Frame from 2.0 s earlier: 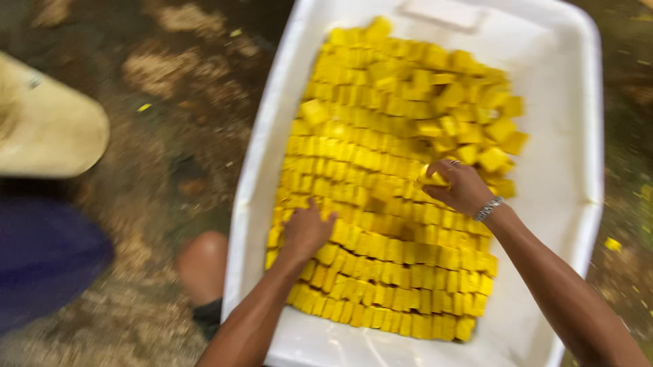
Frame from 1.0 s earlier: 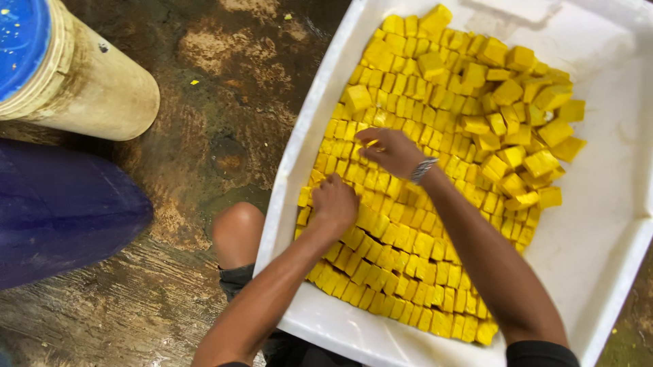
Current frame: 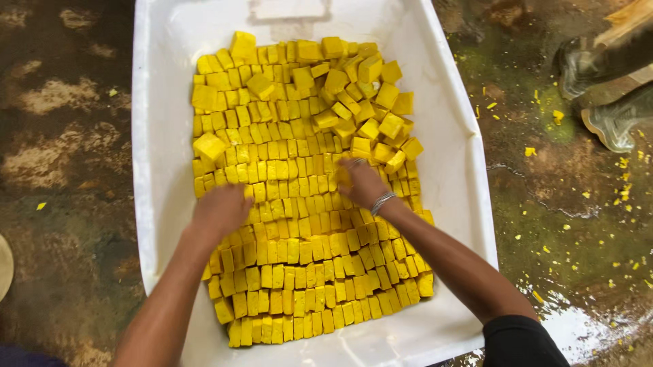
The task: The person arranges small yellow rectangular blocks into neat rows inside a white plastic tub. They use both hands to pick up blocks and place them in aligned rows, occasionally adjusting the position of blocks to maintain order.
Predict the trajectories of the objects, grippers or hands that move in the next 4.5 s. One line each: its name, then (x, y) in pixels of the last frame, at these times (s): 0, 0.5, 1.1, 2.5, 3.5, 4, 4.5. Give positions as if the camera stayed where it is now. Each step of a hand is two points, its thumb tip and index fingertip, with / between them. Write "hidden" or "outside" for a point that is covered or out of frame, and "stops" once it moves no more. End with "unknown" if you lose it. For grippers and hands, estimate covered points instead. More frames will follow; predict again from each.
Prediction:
small stack of yellow blocks: hidden (363, 139) (346, 98) (395, 204) (399, 216) (405, 214) (405, 214)
left hand: (251, 201)/(240, 197) (217, 155)/(207, 135) (243, 154)/(230, 143) (385, 204)/(381, 192) (397, 225)/(392, 209) (390, 227)/(388, 207) (380, 198)/(375, 196)
right hand: (338, 187)/(338, 162) (352, 147)/(367, 131) (337, 107)/(353, 80) (409, 213)/(389, 201) (407, 228)/(407, 218) (404, 161)/(401, 154) (404, 169)/(394, 157)

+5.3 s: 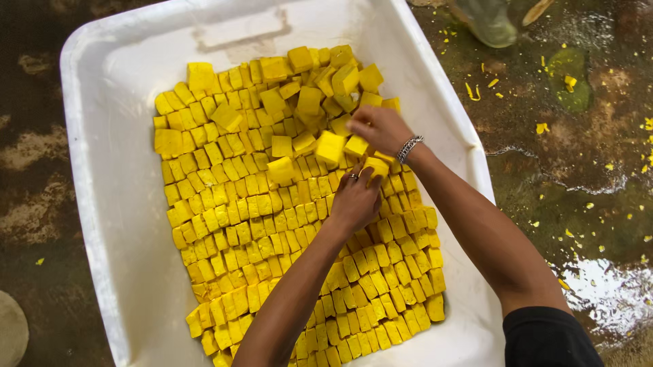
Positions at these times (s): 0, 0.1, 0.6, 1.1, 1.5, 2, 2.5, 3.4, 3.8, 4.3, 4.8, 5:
yellow block: (330, 148) (291, 171) stops
small stack of yellow blocks: hidden hidden hidden hidden (348, 112) (306, 93) (318, 112) (348, 212) (354, 227) (355, 234) (351, 238) (351, 238)
left hand: (377, 195)/(377, 177) (371, 182)/(369, 160) (365, 163)/(356, 149) (310, 139)/(300, 128) (190, 205)/(190, 199) (195, 193)/(191, 185) (200, 193)/(192, 184) (255, 200)/(256, 193) (345, 225)/(345, 207) (358, 238)/(344, 224) (282, 228)/(274, 207) (284, 238)/(276, 215)
right hand: (351, 129)/(355, 124) (365, 102)/(374, 86) (358, 91)/(342, 69) (357, 105)/(384, 100) (339, 125)/(358, 94) (295, 144)/(297, 108) (322, 127)/(328, 96) (369, 222)/(342, 202) (374, 231)/(345, 218) (376, 178)/(372, 171) (373, 177)/(379, 166) (371, 150)/(380, 138)

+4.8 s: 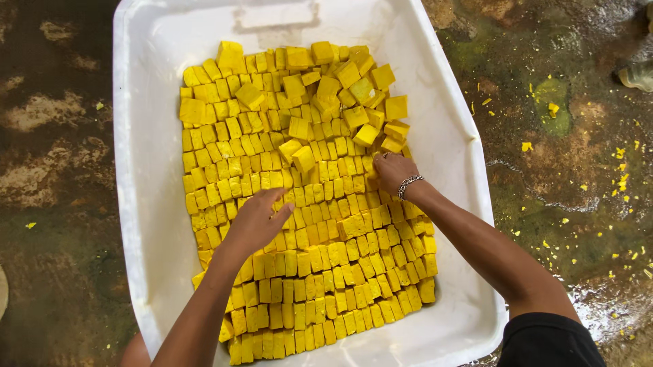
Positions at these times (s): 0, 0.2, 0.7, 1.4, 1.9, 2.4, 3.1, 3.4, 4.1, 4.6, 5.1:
yellow block: (303, 159) (303, 159) (303, 159) (303, 159) (303, 159) (303, 159) (303, 159) (303, 159) (309, 212) hidden hidden
small stack of yellow blocks: (366, 136) (368, 136) (363, 133) (355, 108) (334, 127) (302, 121) (331, 144) (333, 147) (319, 199) (326, 223) (327, 238)
left hand: (293, 205)/(285, 187) (295, 214)/(287, 194) (284, 209)/(275, 191) (277, 202)/(268, 184) (270, 195)/(259, 179) (262, 190)/(251, 174) (258, 184)/(249, 167) (257, 181)/(247, 166) (275, 192)/(272, 185) (306, 236)/(301, 228) (307, 243)/(294, 233)
right hand: (375, 174)/(381, 164) (375, 149)/(384, 139) (360, 147)/(371, 130) (354, 126)/(362, 98) (336, 138)/(343, 113) (306, 134)/(303, 110) (335, 161)/(328, 129) (326, 166)/(333, 134) (330, 220)/(309, 188) (328, 233)/(310, 209) (368, 147)/(362, 136)

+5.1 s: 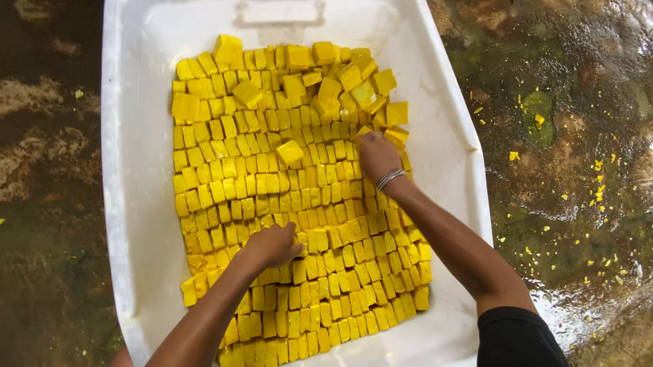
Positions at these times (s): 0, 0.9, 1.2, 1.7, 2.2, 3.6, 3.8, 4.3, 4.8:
small stack of yellow blocks: hidden (384, 113) (374, 116) (370, 119) (283, 130) (261, 231) (267, 236) (276, 247) (276, 247)
left hand: (300, 248)/(287, 236) (296, 234)/(286, 219) (295, 235)/(286, 220) (285, 215)/(274, 196) (245, 168)/(235, 160) (265, 244)/(253, 231) (266, 249)/(253, 232) (258, 224)/(242, 205) (262, 232)/(249, 211)
right hand: (364, 152)/(359, 141) (392, 119)/(380, 108) (374, 132)/(377, 111) (365, 136)/(381, 110) (285, 155)/(291, 125) (274, 249)/(263, 229) (285, 223)/(276, 210) (356, 94)/(368, 76) (369, 143)/(363, 133)

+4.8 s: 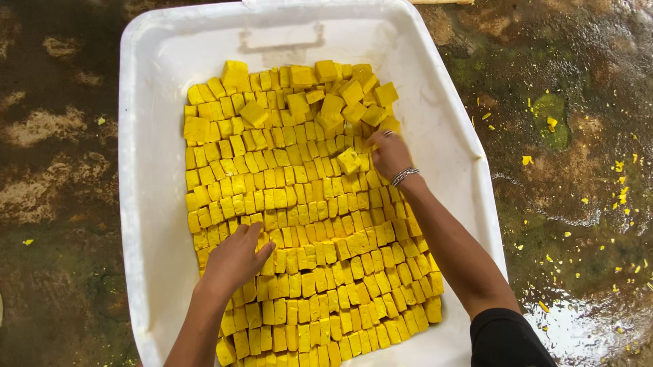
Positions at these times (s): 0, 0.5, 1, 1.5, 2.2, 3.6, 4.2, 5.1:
small stack of yellow blocks: (349, 161) (347, 156) (370, 100) (348, 90) (332, 94) (323, 101) (320, 83) (224, 254)
left hand: (271, 246)/(258, 225) (272, 244)/(259, 224) (273, 248)/(260, 227) (270, 248)/(257, 227) (264, 241)/(250, 220) (211, 196)/(205, 190) (197, 182)/(194, 178) (143, 177)/(149, 175)
right hand: (375, 154)/(368, 145) (346, 158)/(356, 147) (367, 110)/(381, 94) (346, 98)/(356, 72) (332, 109)/(335, 80) (328, 122)/(332, 82) (323, 104)/(337, 60) (245, 259)/(233, 252)

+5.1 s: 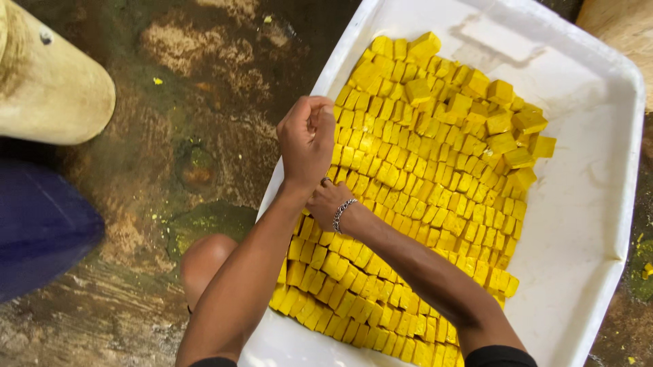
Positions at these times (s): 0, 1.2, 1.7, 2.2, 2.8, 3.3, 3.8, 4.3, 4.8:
small stack of yellow blocks: hidden (509, 123) (496, 107) (482, 115) (460, 104) (417, 83) (439, 76) (472, 236) (477, 258)
left hand: (329, 105)/(331, 106) (327, 140)/(325, 141) (333, 142)/(331, 141) (339, 141)/(337, 142) (341, 142)/(337, 143) (344, 140)/(342, 140) (346, 131)/(344, 131) (398, 202)/(396, 197) (475, 258)/(475, 242)
right hand: (318, 218)/(310, 206) (504, 132)/(521, 117) (485, 116)/(510, 109) (467, 127)/(498, 110) (438, 120)/(481, 91) (407, 98)/(436, 66) (422, 91)/(463, 55) (488, 258)/(473, 221) (487, 272)/(473, 244)

